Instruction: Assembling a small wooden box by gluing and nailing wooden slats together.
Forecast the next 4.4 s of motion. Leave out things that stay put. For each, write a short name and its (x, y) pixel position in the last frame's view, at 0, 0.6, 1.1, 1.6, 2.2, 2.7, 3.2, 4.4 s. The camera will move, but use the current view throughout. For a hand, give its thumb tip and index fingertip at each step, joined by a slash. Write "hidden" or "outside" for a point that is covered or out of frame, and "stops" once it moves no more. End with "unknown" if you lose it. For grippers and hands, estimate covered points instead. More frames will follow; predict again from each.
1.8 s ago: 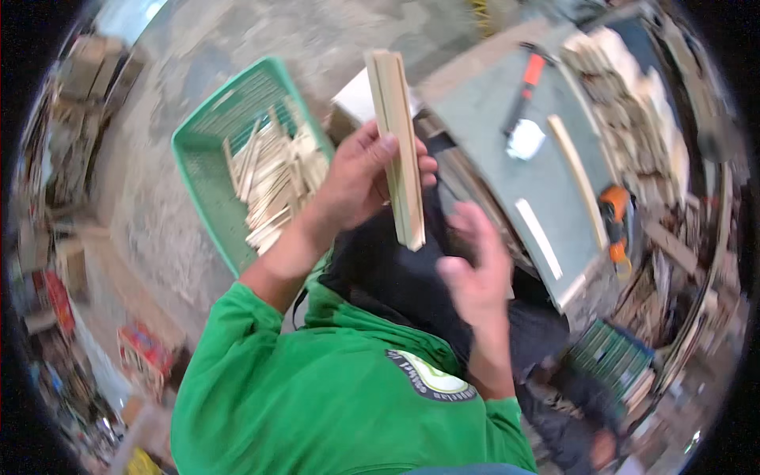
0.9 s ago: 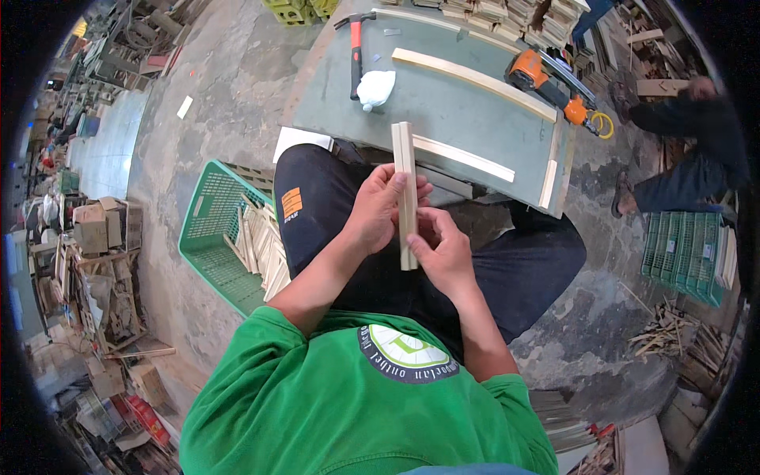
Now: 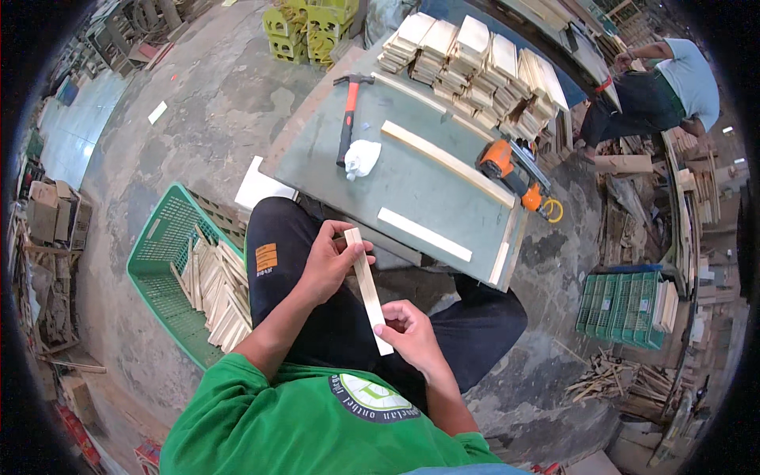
grooved wooden strip: (368, 291) (437, 192) (431, 189) stops
grooved wooden strip: (366, 293) (432, 194) stops
curved wooden panel: hidden hidden (438, 33) (369, 61) (328, 82) (332, 86) (320, 73) (315, 73)
curved wooden panel: hidden hidden hidden hidden (443, 35) (443, 18) (343, 94) (339, 92)
left hand: (362, 242)/(354, 230) (393, 109)/(391, 107) (366, 93)/(367, 95) (358, 77)/(375, 78) (298, 72)/(346, 73) (306, 74)/(347, 76) (328, 76)/(355, 79) (324, 75)/(349, 77)
right hand: (377, 327)/(380, 314) (455, 227)/(463, 214) (432, 59)/(430, 46) (386, 85)/(392, 66) (441, 57)/(444, 52) (462, 17)/(467, 10) (361, 100)/(360, 90) (409, 38)/(435, 38)

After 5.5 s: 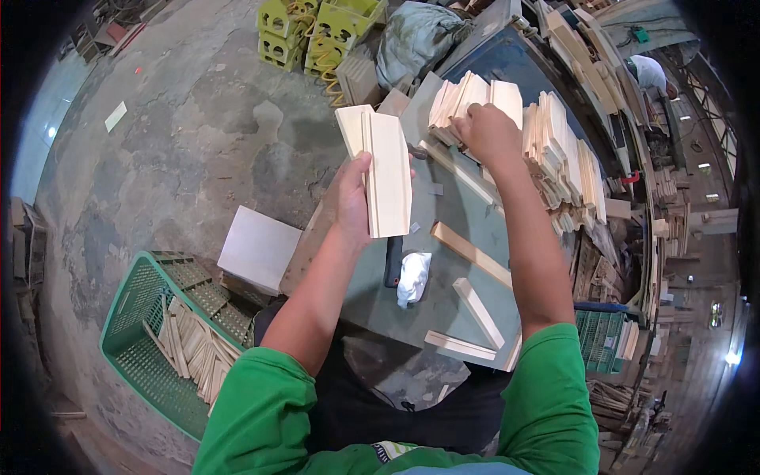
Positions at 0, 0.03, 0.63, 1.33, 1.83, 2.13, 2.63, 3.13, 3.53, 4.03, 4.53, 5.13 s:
curved wooden panel: (353, 131) (353, 132) (357, 135) (315, 126) (346, 122) (395, 164) (453, 222) (466, 350) (464, 370) (487, 340) (479, 103) (466, 112)
curved wooden panel: (388, 175) (389, 176) (398, 179) (349, 166) (374, 184) (505, 259) (516, 365) (501, 372) (504, 354) (496, 375) (497, 377) (501, 368)
curved wooden panel: (471, 97) (471, 98) (492, 132) (367, 157) (389, 174) (500, 254) (495, 373) (487, 363) (478, 366) (490, 373) (484, 380) (487, 370)
left hand: (360, 153)/(402, 151) (362, 153)/(403, 150) (377, 159)/(408, 144) (324, 139)/(367, 130) (342, 137)/(394, 133) (355, 138)/(416, 140) (446, 198)/(445, 187) (473, 334)/(478, 328) (471, 361)/(469, 348) (480, 332)/(484, 317) (467, 66)/(459, 67) (388, 96)/(368, 91)
right hand: (459, 124)/(476, 123) (459, 126)/(475, 123) (518, 179)/(514, 163) (361, 169)/(378, 124) (385, 200)/(411, 135) (506, 278)/(486, 216) (512, 384)/(490, 344) (488, 373)/(509, 346) (486, 366)/(509, 347) (481, 383)/(501, 351) (492, 389)/(479, 360) (498, 379)/(481, 353)

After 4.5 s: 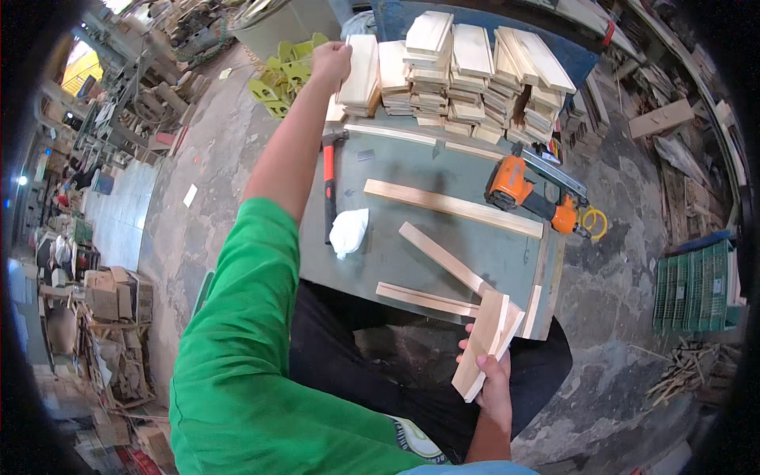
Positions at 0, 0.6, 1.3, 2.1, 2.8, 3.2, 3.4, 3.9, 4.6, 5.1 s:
grooved wooden strip: (446, 259) (446, 259) (446, 259) (446, 259) (446, 259) (446, 259) (446, 259) (446, 259) (446, 259) (445, 238)
grooved wooden strip: (429, 300) (429, 300) (429, 300) (429, 300) (427, 307) (286, 225) (301, 223) (296, 221) (300, 235) (300, 235)
white glue bag: (348, 232) (348, 232) (348, 232) (348, 232) (348, 232) (348, 232) (348, 232) (393, 241) (521, 300) (538, 306)
curved wooden panel: (501, 341) (509, 330) (525, 333) (528, 277) stops
curved wooden panel: (481, 344) (486, 333) (506, 328) (532, 271) stops
left hand: (349, 49)/(351, 52) (341, 104)/(326, 109) (345, 69)/(338, 69) (302, 303)/(297, 288) (403, 293)/(402, 289) (294, 248)/(288, 241) (308, 247)/(297, 239) (306, 248)/(293, 240) (347, 300)/(334, 273) (447, 243)/(447, 239)
right hand: (481, 355)/(483, 322) (489, 341)/(490, 313) (498, 341)/(519, 306) (471, 275)/(474, 256) (472, 257)/(474, 244) (460, 262)/(465, 248) (385, 252)/(397, 229) (402, 260)/(395, 218) (541, 275)/(523, 265) (556, 279)/(547, 268)

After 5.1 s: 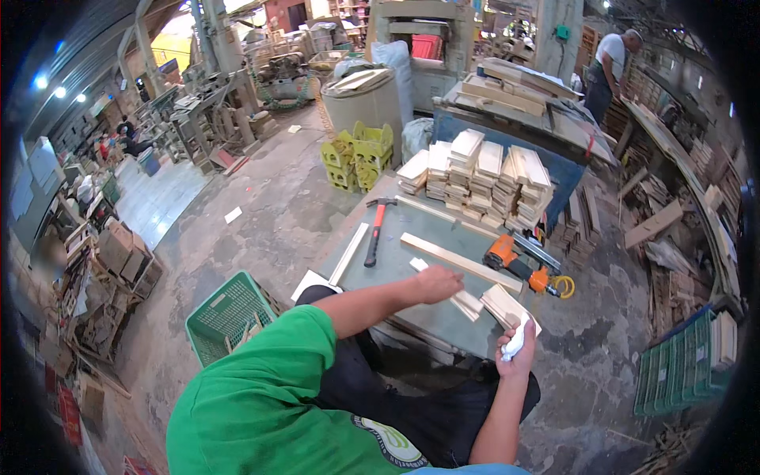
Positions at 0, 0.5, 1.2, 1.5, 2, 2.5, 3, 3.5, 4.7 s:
grooved wooden strip: (451, 286) (414, 265) (398, 302) (403, 323) (408, 332) (408, 315) (408, 312) (401, 312) (385, 290)
white glue bag: (515, 341) (505, 340) (454, 341) (435, 335) (439, 333) (435, 340) (441, 340) (429, 333) (431, 356)
left hand: (452, 291)/(453, 289) (409, 247)/(432, 239) (395, 318)/(409, 288) (399, 345)/(417, 331) (399, 356)/(417, 342) (399, 344)/(417, 323) (400, 342)/(418, 320) (399, 351)/(419, 331) (385, 320)/(404, 296)
right hand: (531, 322)/(525, 316) (520, 320)/(514, 316) (461, 322)/(464, 314) (426, 322)/(436, 317) (423, 319)/(431, 315) (416, 327)/(423, 327) (422, 327)/(428, 327) (410, 321)/(417, 321) (416, 347)/(421, 343)

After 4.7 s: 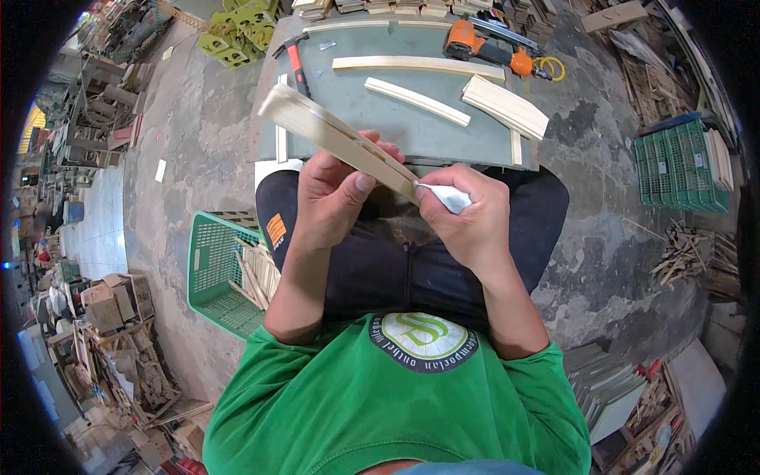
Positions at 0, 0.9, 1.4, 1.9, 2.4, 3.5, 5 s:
grooved wooden strip: (344, 142) (402, 119) (416, 128) stops
grooved wooden strip: (418, 101) (418, 101) (426, 100) (448, 171) (422, 199) (433, 190) (382, 134)
white glue bag: (449, 198) (479, 212) (487, 208) (504, 175) (502, 195) (483, 221) (480, 220)
left hand: (366, 178)/(373, 133) (375, 134)/(382, 130) (410, 104)/(419, 98) (414, 192)/(421, 166) (409, 194)/(425, 187) (434, 221)/(445, 197) (358, 125)/(379, 101)
right hand: (421, 191)/(425, 184) (504, 177)/(476, 174) (513, 180)/(484, 178) (527, 153)/(506, 134) (507, 168)/(498, 154) (454, 204)/(461, 196) (488, 190)/(476, 191)

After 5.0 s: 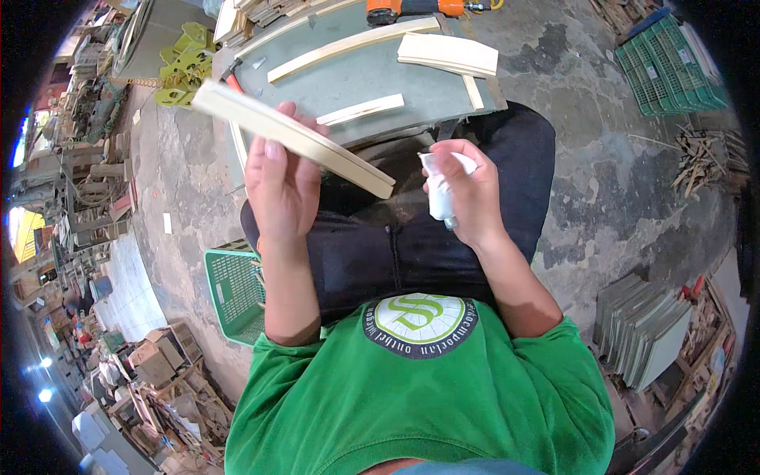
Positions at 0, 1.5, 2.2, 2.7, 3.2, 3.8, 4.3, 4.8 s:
grooved wooden strip: (297, 138) (322, 119) stops
white glue bag: (443, 183) (473, 133) (414, 132) (416, 168) (421, 184) (468, 190) (455, 183) (454, 192)
curved wooden panel: (449, 52) (386, 82) (352, 174) (303, 154) (276, 137) (370, 179) (380, 187) (378, 182)
left hand: (272, 139)/(290, 107) (359, 76)/(399, 60) (334, 216)/(360, 135) (298, 209)/(326, 105) (255, 189)/(284, 95) (366, 212)/(368, 129) (373, 212)/(377, 134) (371, 206)/(374, 129)
right hand: (439, 149)/(431, 153) (461, 116)/(459, 104) (369, 123)/(382, 106) (380, 162)/(389, 150) (390, 180)/(400, 170) (422, 175)/(431, 165) (404, 176)/(417, 167) (401, 190)/(413, 181)

